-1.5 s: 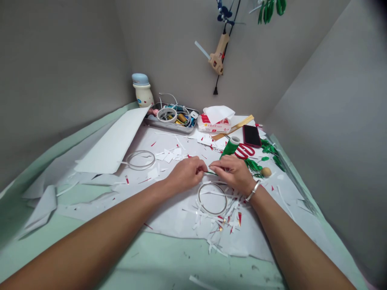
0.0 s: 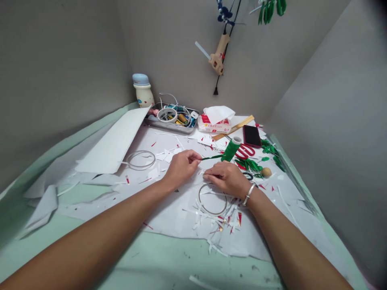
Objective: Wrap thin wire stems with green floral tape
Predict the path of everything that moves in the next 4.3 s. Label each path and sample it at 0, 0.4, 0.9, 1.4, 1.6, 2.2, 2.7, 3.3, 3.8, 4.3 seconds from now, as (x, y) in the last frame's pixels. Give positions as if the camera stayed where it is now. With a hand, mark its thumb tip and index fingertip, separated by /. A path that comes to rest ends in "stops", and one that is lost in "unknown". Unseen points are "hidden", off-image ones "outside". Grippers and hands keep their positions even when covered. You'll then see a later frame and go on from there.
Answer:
green-wrapped wire stem: (209, 158) (220, 178) (209, 158) (222, 169) (212, 157) (222, 175) (209, 161) (214, 159) (218, 178) (209, 158)
left hand: (199, 161)/(201, 161) (206, 174)/(211, 175) (198, 161)/(200, 161) (208, 169)/(210, 169) (204, 162)/(204, 161) (208, 173)/(211, 173) (198, 164)/(201, 164) (205, 163)/(205, 162) (205, 173)/(210, 175) (198, 161)/(201, 161)
right hand: (207, 177)/(204, 178) (217, 163)/(214, 165) (206, 177)/(204, 178) (216, 166)/(213, 167) (209, 174)/(206, 176) (218, 163)/(214, 165) (208, 175)/(206, 175) (211, 172)/(207, 174) (216, 165)/(213, 167) (206, 174)/(204, 176)

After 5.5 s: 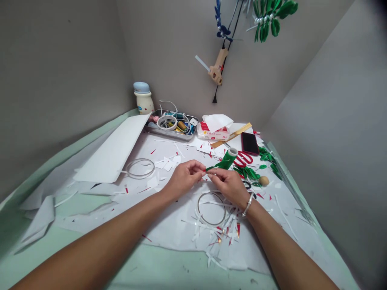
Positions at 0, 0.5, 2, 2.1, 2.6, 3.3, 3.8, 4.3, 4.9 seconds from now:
green-wrapped wire stem: (212, 168) (209, 171) (210, 169) (209, 168) (219, 192) (213, 185) (211, 167) (224, 185) (218, 190)
left hand: (205, 174)/(206, 171) (203, 174)/(204, 165) (198, 174)/(201, 173) (198, 173)/(201, 173) (208, 188)/(212, 190) (202, 184)/(206, 185) (201, 172)/(202, 172) (210, 184)/(212, 185) (205, 186)/(209, 187)
right hand: (210, 176)/(205, 174) (209, 176)/(204, 176) (215, 181)/(211, 182) (212, 185)/(208, 186) (218, 173)/(214, 175) (214, 179)/(210, 180) (210, 186)/(206, 187) (218, 173)/(215, 176) (217, 176)/(213, 178)

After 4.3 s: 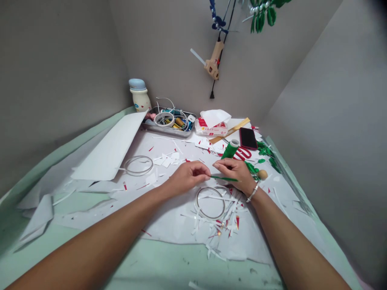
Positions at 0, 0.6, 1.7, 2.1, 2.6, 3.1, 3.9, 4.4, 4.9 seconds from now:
green-wrapped wire stem: (221, 178) (216, 183) (218, 166) (204, 173) (212, 161) (212, 176) (209, 162) (221, 184) (208, 165)
left hand: (208, 178)/(209, 178) (203, 180)/(207, 181) (206, 172)/(206, 171) (199, 174)/(202, 175) (204, 167)/(203, 167) (201, 175)/(204, 177) (199, 166)/(200, 166) (208, 181)/(210, 182) (197, 169)/(199, 170)
right hand: (216, 167)/(213, 169) (214, 170)/(211, 172) (213, 171)/(210, 173) (210, 176)/(207, 177) (212, 173)/(209, 175) (215, 169)/(211, 171) (207, 180)/(204, 181) (216, 167)/(213, 169) (207, 181)/(205, 182)

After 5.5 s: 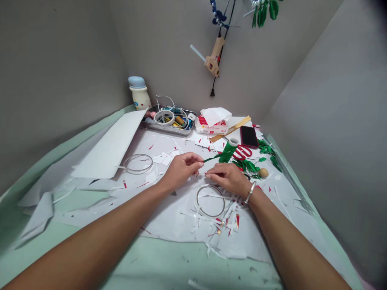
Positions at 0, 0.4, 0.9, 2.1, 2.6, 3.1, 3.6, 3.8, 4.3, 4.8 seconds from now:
green-wrapped wire stem: (211, 159) (215, 181) (209, 159) (215, 181) (209, 158) (220, 182) (214, 164) (211, 157) (219, 183) (208, 158)
left hand: (204, 165)/(203, 164) (203, 178)/(206, 179) (200, 164)/(200, 164) (203, 178)/(206, 180) (199, 163)/(199, 163) (207, 180)/(210, 181) (207, 171)/(207, 168) (201, 164)/(201, 163) (205, 178)/(209, 179) (196, 164)/(198, 163)
right hand: (209, 176)/(206, 178) (213, 170)/(210, 172) (206, 180)/(205, 181) (213, 170)/(209, 171) (206, 180)/(204, 182) (216, 166)/(213, 167) (213, 171)/(210, 174) (208, 179)/(205, 180) (216, 166)/(212, 168) (206, 181)/(203, 181)

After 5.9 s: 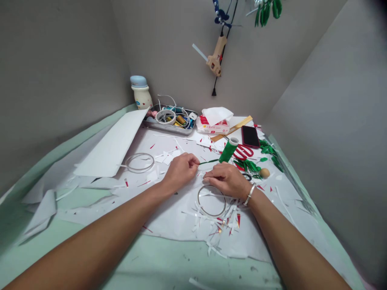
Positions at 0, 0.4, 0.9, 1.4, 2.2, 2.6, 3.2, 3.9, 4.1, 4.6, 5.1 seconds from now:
green-wrapped wire stem: (208, 163) (221, 182) (207, 166) (208, 165) (210, 159) (218, 182) (208, 163) (211, 155) (208, 161) (220, 166) (204, 171)
left hand: (196, 166)/(199, 166) (208, 180)/(211, 180) (197, 169)/(201, 169) (197, 169)/(201, 169) (200, 164)/(201, 163) (204, 178)/(209, 179) (196, 166)/(199, 166) (202, 162)/(201, 161) (196, 166)/(199, 166) (207, 170)/(207, 170) (198, 172)/(202, 173)
right hand: (207, 180)/(205, 181) (217, 166)/(213, 168) (207, 178)/(205, 179) (214, 170)/(212, 172) (207, 179)/(204, 179) (215, 168)/(212, 169) (207, 177)/(206, 178) (207, 175)/(205, 177) (206, 178)/(204, 178) (215, 167)/(212, 169) (210, 173)/(208, 174)

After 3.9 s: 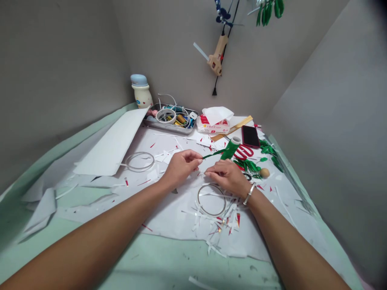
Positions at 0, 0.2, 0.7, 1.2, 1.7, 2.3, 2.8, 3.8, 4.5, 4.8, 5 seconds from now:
green-wrapped wire stem: (211, 155) (208, 161) (220, 165) (205, 170) (212, 156) (221, 182) (208, 161) (208, 165) (210, 156) (209, 173) (222, 178)
left hand: (202, 162)/(201, 161) (196, 165)/(199, 165) (207, 170)/(208, 169) (198, 171)/(202, 172) (204, 163)/(203, 161) (208, 180)/(210, 180) (197, 164)/(199, 164) (198, 168)/(201, 169) (201, 161)/(201, 160) (201, 173)/(205, 174) (209, 177)/(211, 177)
right hand: (208, 175)/(206, 176) (206, 177)/(205, 177) (216, 166)/(212, 168) (211, 172)/(208, 173) (211, 173)/(208, 176) (217, 165)/(213, 167) (206, 179)/(204, 180) (209, 174)/(207, 175) (208, 177)/(205, 179) (213, 170)/(210, 172) (217, 165)/(214, 167)

